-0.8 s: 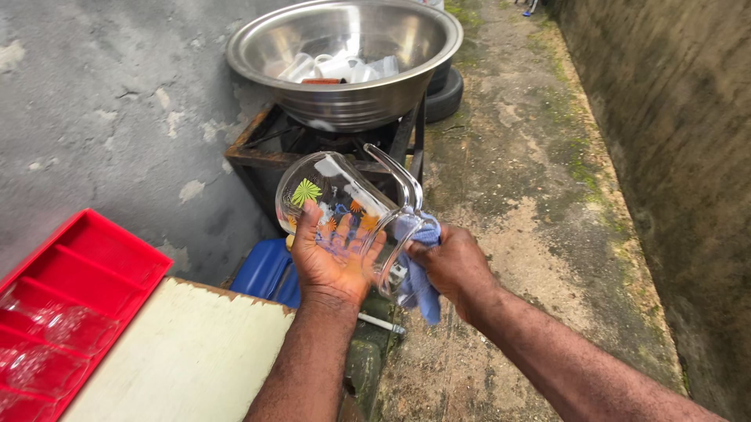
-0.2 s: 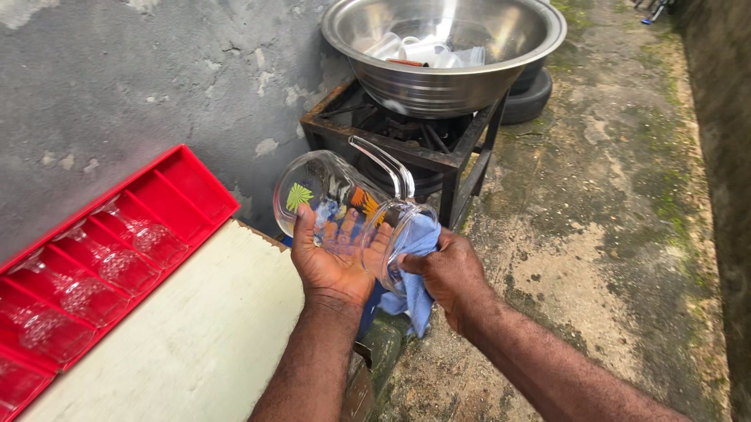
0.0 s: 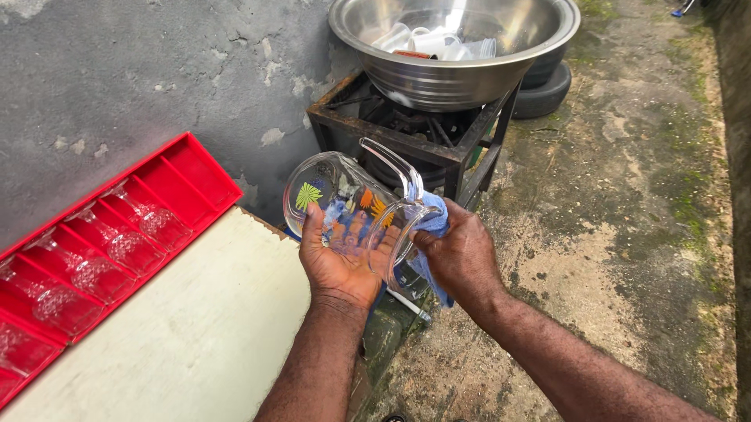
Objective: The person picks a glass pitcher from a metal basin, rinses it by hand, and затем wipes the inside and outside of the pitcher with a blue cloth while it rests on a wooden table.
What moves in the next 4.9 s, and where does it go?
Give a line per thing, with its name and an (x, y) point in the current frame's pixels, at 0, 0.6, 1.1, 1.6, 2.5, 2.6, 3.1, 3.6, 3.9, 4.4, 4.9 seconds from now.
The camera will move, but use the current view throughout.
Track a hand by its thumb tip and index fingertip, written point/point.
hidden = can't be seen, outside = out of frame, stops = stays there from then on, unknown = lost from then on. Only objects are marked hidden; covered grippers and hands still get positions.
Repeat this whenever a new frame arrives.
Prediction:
clear glass pitcher with floral print: (363, 216) (369, 260) (297, 329) (192, 420) outside outside outside outside outside outside outside
blue cloth: (432, 249) (436, 290) (375, 361) outside outside outside outside outside stops
left hand: (309, 208)/(344, 217) (312, 243)/(351, 228) (229, 323)/(287, 287) outside/(181, 369) outside outside outside outside outside outside outside
right hand: (417, 236)/(422, 214) (418, 282)/(410, 275) (351, 347)/(342, 330) outside/(251, 413) outside/(194, 386) outside/(185, 385) outside/(117, 421) outside outside outside outside

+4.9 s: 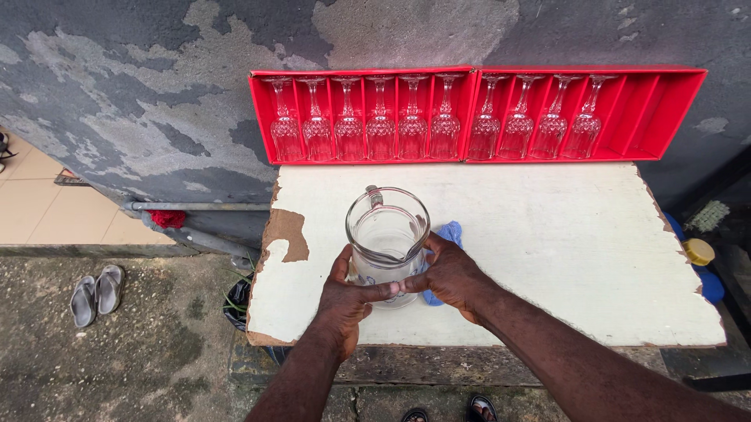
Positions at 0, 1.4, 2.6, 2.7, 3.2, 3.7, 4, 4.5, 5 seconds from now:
clear glass pitcher with floral print: (388, 249) (504, 264) (703, 316) (703, 311) (690, 271) (684, 234) (674, 209) (657, 192) (645, 179)
left hand: (400, 290)/(351, 249) (497, 304)/(460, 245) (651, 304)/(643, 290) (654, 303)/(650, 285) (638, 260)/(635, 247) (651, 229)/(619, 216) (693, 256)/(621, 202) (675, 228)/(611, 185) (655, 215)/(599, 176)
right hand: (393, 289)/(409, 230) (508, 317)/(516, 253) (735, 394)/(715, 297) (728, 385)/(715, 288) (691, 331)/(688, 273) (684, 287)/(681, 236) (685, 261)/(674, 219) (667, 236)/(656, 196) (653, 222)/(646, 183)

